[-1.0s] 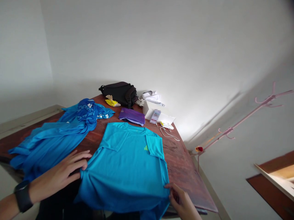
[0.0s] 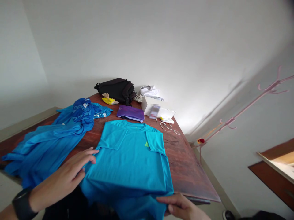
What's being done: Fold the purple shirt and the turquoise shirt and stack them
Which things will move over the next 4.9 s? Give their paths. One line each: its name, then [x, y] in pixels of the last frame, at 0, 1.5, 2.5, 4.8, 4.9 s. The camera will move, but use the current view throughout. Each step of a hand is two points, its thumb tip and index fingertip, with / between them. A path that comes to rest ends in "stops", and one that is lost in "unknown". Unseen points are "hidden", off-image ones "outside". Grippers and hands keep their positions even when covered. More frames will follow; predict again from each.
turquoise T-shirt with white print: [129, 164] [125, 158] [126, 158] hidden hidden
left hand: [88, 169]/[97, 163] [140, 168]/[138, 163] [140, 174]/[138, 174] unknown
right hand: [170, 209]/[159, 200] [135, 174]/[138, 173] [140, 164]/[141, 166] unknown

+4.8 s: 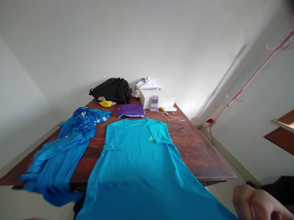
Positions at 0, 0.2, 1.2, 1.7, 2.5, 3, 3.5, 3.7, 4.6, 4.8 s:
turquoise T-shirt with white print: hidden hidden [140, 161] [138, 142] stops

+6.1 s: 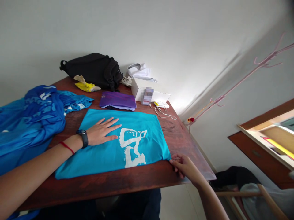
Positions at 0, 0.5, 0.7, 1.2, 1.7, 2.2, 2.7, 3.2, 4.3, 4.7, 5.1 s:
right hand: [169, 159]/[171, 162] [171, 157]/[174, 162] [173, 158]/[176, 162] [173, 153]/[175, 153] [144, 152]/[144, 137] [157, 144]/[159, 134] [133, 125]/[135, 118] [147, 121]/[148, 115] [150, 120]/[150, 116] [150, 121]/[150, 116] [153, 119]/[152, 114]

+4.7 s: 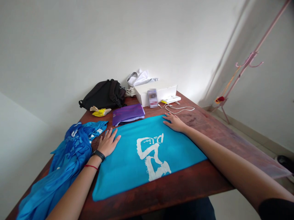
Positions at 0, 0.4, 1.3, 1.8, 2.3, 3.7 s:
left hand: [119, 136]/[117, 129] [120, 137]/[116, 130] [135, 155]/[132, 142] [121, 145]/[119, 134] [117, 139]/[111, 132] [119, 141]/[115, 133]
right hand: [163, 122]/[162, 117] [165, 120]/[164, 114] [153, 148]/[146, 136] [163, 132]/[159, 123] [166, 121]/[164, 119] [166, 123]/[164, 120]

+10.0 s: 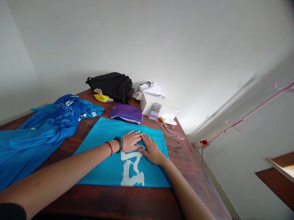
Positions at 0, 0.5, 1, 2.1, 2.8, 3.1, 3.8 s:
left hand: [143, 147]/[146, 138] [143, 147]/[145, 138] [143, 147]/[145, 138] [143, 147]/[146, 138] [140, 147]/[142, 138] [113, 172]/[121, 155] [57, 183]/[70, 170]

